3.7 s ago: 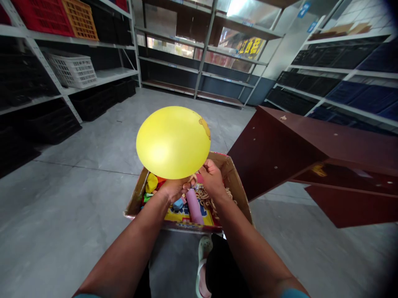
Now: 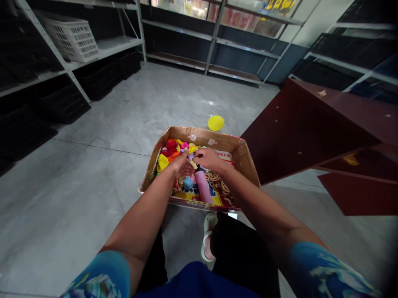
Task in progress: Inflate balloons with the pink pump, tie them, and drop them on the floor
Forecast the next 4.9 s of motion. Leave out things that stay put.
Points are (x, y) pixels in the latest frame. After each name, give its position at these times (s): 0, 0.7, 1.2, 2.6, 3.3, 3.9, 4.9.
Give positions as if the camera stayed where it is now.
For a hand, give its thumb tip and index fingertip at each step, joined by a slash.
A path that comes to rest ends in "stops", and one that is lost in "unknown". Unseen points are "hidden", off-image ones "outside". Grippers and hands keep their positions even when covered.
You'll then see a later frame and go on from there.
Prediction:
pale cream balloon: (193, 164) (169, 147) (165, 147) (176, 150) (172, 138) (160, 125) (150, 119)
pink hand pump: (203, 185) (200, 180) (214, 191) (209, 199) (222, 204) (218, 199) (222, 209)
left hand: (187, 149)/(194, 160) (178, 140)/(180, 142) (176, 141)/(176, 134) (187, 140)/(183, 154) (192, 150)/(188, 150) (184, 145)/(177, 146) (179, 143)/(171, 143)
right hand: (195, 160)/(195, 163) (198, 193)/(201, 181) (215, 206)/(214, 174) (209, 207)/(205, 195) (227, 222)/(223, 204) (223, 219)/(218, 196) (226, 230)/(221, 204)

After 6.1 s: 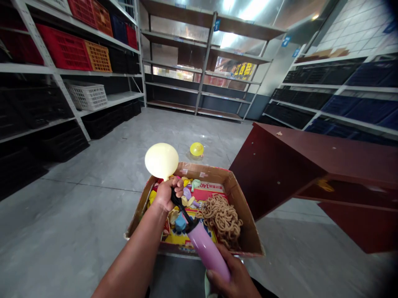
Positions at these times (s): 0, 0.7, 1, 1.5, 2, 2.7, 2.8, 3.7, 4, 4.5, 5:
pale cream balloon: (162, 160) (156, 159) (164, 159) (147, 157) (158, 156) (152, 156) (158, 153) (154, 149) (123, 154) (137, 156) (130, 152)
pink hand pump: (206, 248) (219, 261) (198, 233) (219, 266) (197, 236) (196, 230) (194, 230) (194, 229) (219, 257) (193, 226) (222, 256)
left hand: (180, 184)/(173, 185) (175, 182)/(168, 183) (182, 185)/(175, 186) (171, 181)/(163, 183) (177, 184)/(170, 185) (176, 185)/(170, 185) (175, 185)/(169, 185) (172, 183)/(169, 182) (161, 179)/(154, 181) (172, 182)/(164, 184) (164, 178)/(157, 182)
right hand: (209, 274)/(205, 244) (230, 290)/(221, 259) (200, 254)/(197, 235) (230, 296)/(218, 264) (203, 260)/(197, 237) (200, 251)/(198, 231) (198, 251)/(197, 229) (200, 250)/(198, 222) (231, 284)/(222, 248) (198, 245)/(196, 219) (233, 278)/(223, 248)

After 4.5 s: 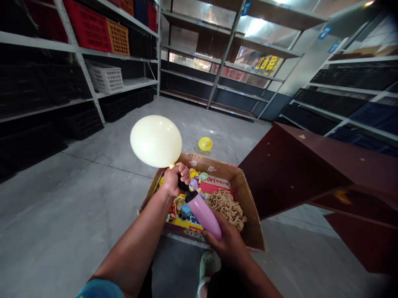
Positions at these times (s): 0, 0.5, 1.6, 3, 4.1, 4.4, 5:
pale cream balloon: (156, 141) (150, 136) (167, 136) (141, 136) (150, 133) (156, 132) (147, 129)
pink hand pump: (203, 214) (228, 245) (212, 228) (225, 248) (213, 232) (200, 216) (217, 234)
left hand: (186, 170)/(179, 171) (179, 166)/(172, 168) (187, 170)/(180, 172) (178, 167)/(170, 168) (181, 169)/(173, 171) (183, 170)/(176, 171) (181, 167)/(173, 168)
right hand: (206, 231)/(205, 208) (235, 265)/(228, 238) (217, 246)/(215, 224) (232, 270)/(226, 242) (217, 251)/(213, 227) (202, 233)/(201, 212) (220, 253)/(217, 228)

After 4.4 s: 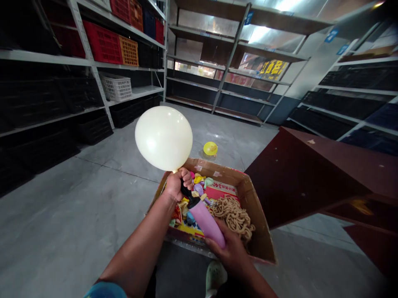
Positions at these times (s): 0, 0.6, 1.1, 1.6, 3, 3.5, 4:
pale cream balloon: (164, 138) (155, 135) (153, 132) (164, 134) (226, 156) (274, 185) (275, 183)
pink hand pump: (206, 222) (223, 242) (215, 232) (205, 211) (216, 223) stops
right hand: (208, 240)/(207, 219) (227, 262)/(224, 235) (219, 252)/(216, 227) (209, 228)/(209, 203) (203, 198)/(199, 197) unknown

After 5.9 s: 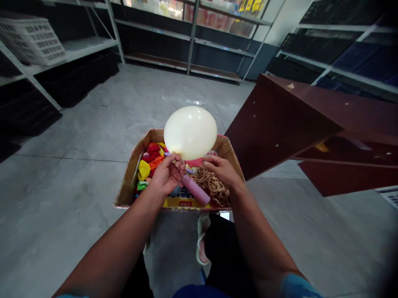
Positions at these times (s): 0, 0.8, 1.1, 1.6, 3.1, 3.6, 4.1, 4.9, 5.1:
pale cream balloon: (190, 132) (173, 129) (171, 125) (177, 129) (218, 164) (157, 119) (191, 122) (165, 127) (167, 131)
short piece of tan twine: hidden (216, 157) (214, 155) (181, 166) (177, 153) (177, 166) (172, 164) (165, 161) (170, 161)
left hand: (179, 156)/(178, 160) (168, 151)/(170, 158) (172, 153)/(175, 159) (181, 160)/(185, 164) (186, 167)/(186, 172) (177, 163)/(173, 167) (170, 161)/(165, 164) unknown
right hand: (203, 165)/(200, 164) (218, 155)/(221, 159) (217, 149)/(219, 151) (186, 170)/(186, 174) (158, 141)/(161, 142) (182, 170)/(184, 170) (177, 165)/(179, 170) (170, 161)/(165, 163) (170, 161)/(169, 159)

